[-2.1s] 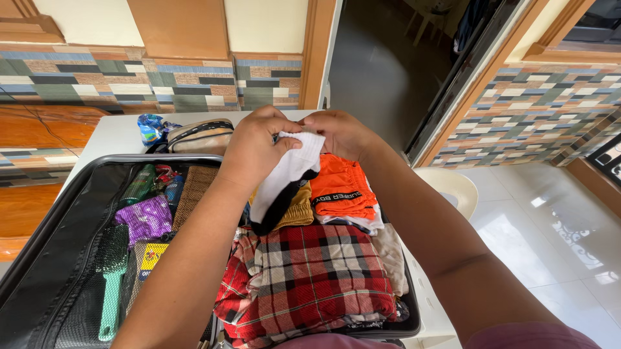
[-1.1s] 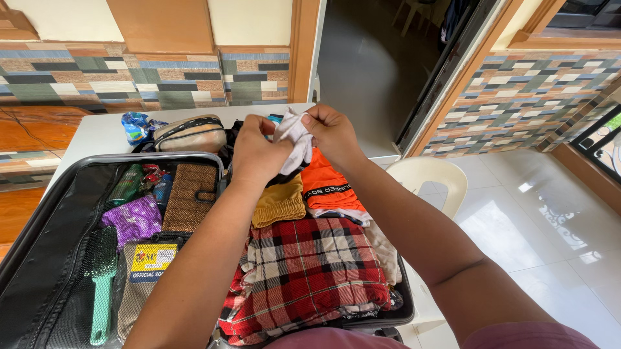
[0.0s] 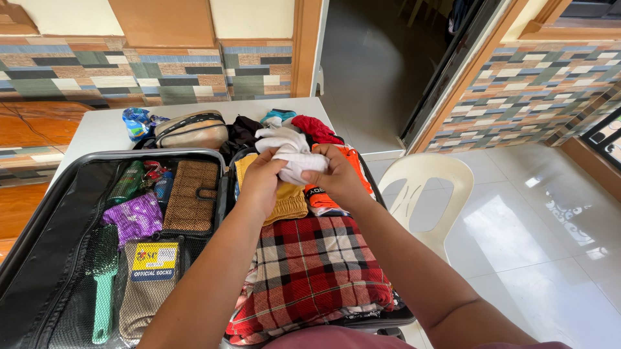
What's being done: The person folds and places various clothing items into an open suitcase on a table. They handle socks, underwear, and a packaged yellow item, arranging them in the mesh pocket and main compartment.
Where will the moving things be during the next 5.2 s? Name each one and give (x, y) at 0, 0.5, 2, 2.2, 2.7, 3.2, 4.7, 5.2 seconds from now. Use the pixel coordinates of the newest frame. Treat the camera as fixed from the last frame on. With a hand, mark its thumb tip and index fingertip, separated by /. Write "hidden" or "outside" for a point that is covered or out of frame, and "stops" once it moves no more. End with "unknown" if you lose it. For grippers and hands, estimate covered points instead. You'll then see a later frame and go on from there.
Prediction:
white and black socks: (299, 166) (306, 183) (198, 213) (174, 218) (168, 268) (154, 275) (161, 324) (170, 321)
left hand: (283, 158)/(287, 148) (289, 167)/(296, 168) (161, 196)/(169, 202) (110, 240)/(116, 232) outside outside outside (35, 344)/(46, 338)
right hand: (308, 175)/(311, 158) (327, 167)/(311, 160) (213, 186)/(190, 186) (202, 195)/(183, 193) (167, 235)/(172, 234) (159, 248)/(163, 241) (174, 304)/(168, 299) (185, 304)/(176, 297)

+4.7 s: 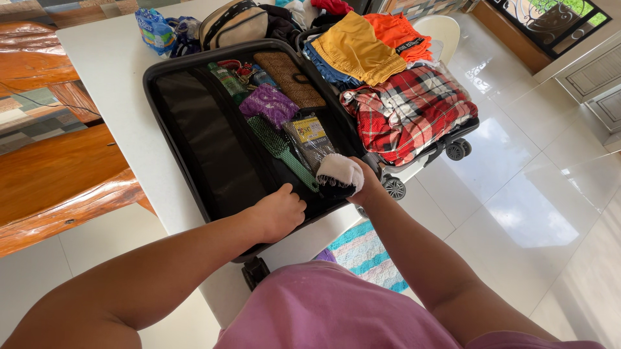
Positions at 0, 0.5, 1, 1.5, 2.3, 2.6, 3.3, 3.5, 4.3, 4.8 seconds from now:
white and black socks: (339, 176) (338, 174) (337, 174) (276, 155) (247, 162) (261, 169) (258, 167) (262, 158) (274, 151) (278, 156)
metal mesh-pocket zipper pull: hidden hidden (214, 101) (221, 117) stops
left hand: (283, 224)/(285, 220) (286, 203)/(290, 198) (223, 107)/(216, 102) (278, 151)/(272, 119) (245, 152)/(224, 149) (265, 158)/(249, 153) (272, 190)/(249, 156) (273, 189)/(262, 158) (277, 201)/(279, 192) (223, 129)/(213, 119)
right hand: (345, 158)/(333, 160) (348, 158)/(333, 159) (343, 159)/(336, 162) (281, 138)/(283, 131) (281, 169)/(285, 163) (279, 167)/(282, 163) (277, 174)/(280, 167) (274, 174)/(278, 169) (272, 177)/(277, 171) (268, 173)/(276, 174)

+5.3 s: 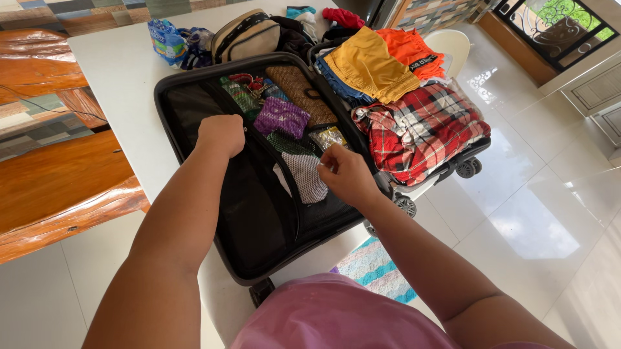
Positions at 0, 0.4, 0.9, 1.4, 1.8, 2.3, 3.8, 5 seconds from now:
white and black socks: (303, 178) (299, 173) (304, 166) (301, 181) (293, 169) stops
red underwear: (343, 17) (343, 17) (343, 17) (343, 17) (343, 17) (343, 17) (343, 17) (329, 15)
left hand: (233, 137)/(233, 132) (242, 133)/(235, 123) (243, 133)/(238, 140) (261, 178)/(248, 178) (293, 232)/(288, 227) (293, 250)/(292, 247) (363, 101)/(358, 98) (391, 65)/(371, 46)
right hand: (318, 169)/(326, 163) (302, 189)/(294, 169) (307, 190)/(292, 178) (309, 182)/(304, 156) (309, 187)/(297, 164) (309, 188)/(299, 165) (577, 55)/(579, 51) (345, 27)/(339, 26)

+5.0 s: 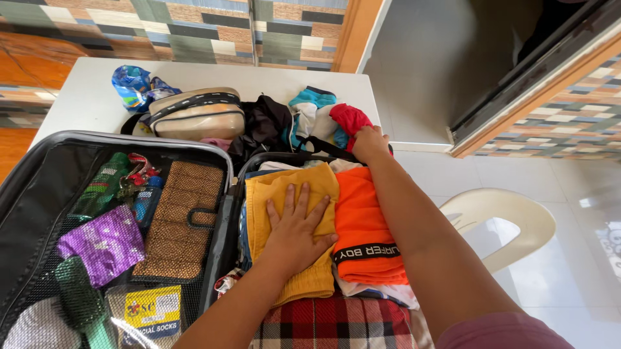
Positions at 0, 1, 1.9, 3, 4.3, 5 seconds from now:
red underwear: (350, 120) (356, 254) (329, 207) (353, 94) (318, 306) (381, 153)
left hand: (337, 238)/(326, 196) (298, 216)/(302, 205) (233, 188)/(227, 167) outside unknown
right hand: (358, 142)/(355, 137) (447, 225)/(415, 209) (501, 160)/(497, 146) outside (382, 199)/(351, 66) outside

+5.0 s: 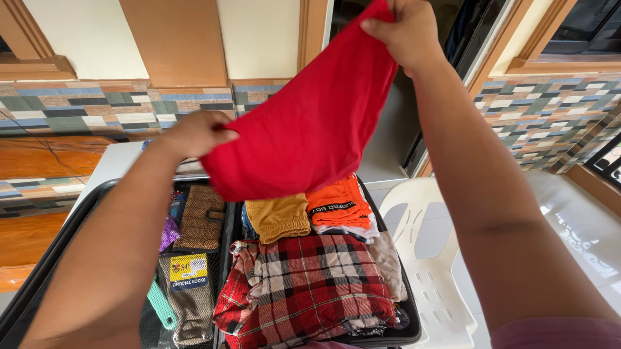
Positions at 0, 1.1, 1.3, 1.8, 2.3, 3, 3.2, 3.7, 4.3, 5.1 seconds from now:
red underwear: (306, 126) (299, 157) (290, 166) (277, 144) (294, 118) (305, 243) (307, 251) (306, 248) (313, 227) (277, 240)
left hand: (238, 135)/(231, 129) (304, 119)/(305, 106) (288, 109)/(284, 97) (296, 89)/(291, 81) (206, 96)/(179, 49) (235, 202)/(226, 191) (257, 228)/(251, 204) (315, 313)/(319, 300) (297, 213)/(293, 199) (229, 242)/(229, 248)
right hand: (365, 24)/(370, 20) (290, 81)/(291, 66) (289, 77)/(308, 60) (283, 115)/(287, 109) (404, 68)/(401, 67) (371, 175)/(368, 174) (359, 192)/(358, 196) (380, 207)/(373, 208) (382, 194)/(372, 195) (290, 230)/(288, 212)

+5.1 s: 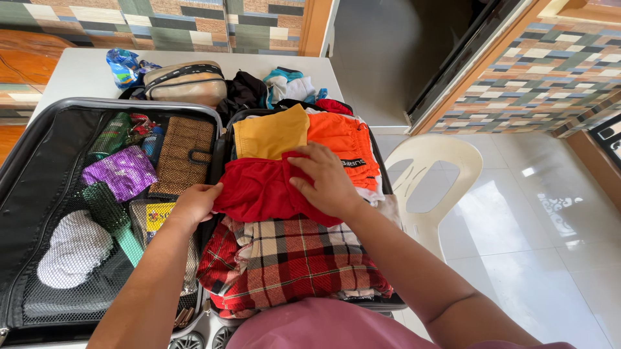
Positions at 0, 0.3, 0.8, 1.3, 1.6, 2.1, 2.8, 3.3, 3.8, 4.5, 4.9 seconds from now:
red underwear: (275, 190) (268, 187) (269, 184) (314, 187) (309, 187) (319, 191) (317, 156) (280, 155) (202, 162) (122, 234) (126, 236)
left hand: (220, 186)/(220, 191) (205, 179)/(209, 183) (198, 156)/(202, 156) (335, 171)/(328, 162) (351, 186)/(343, 168) (331, 201)/(319, 161) (233, 163)/(244, 160) (161, 179)/(170, 171) (41, 216)/(62, 205) (109, 231)/(128, 208) (122, 233)/(144, 202)
right hand: (293, 183)/(292, 162) (282, 194)/(285, 160) (287, 185)/(292, 156) (359, 145)/(348, 145) (351, 164)/(344, 167) (336, 177)/(337, 174) (362, 134)/(345, 121) (320, 130)/(305, 120) (232, 150)/(228, 135) (133, 216)/(132, 209) (134, 212)/(136, 206)

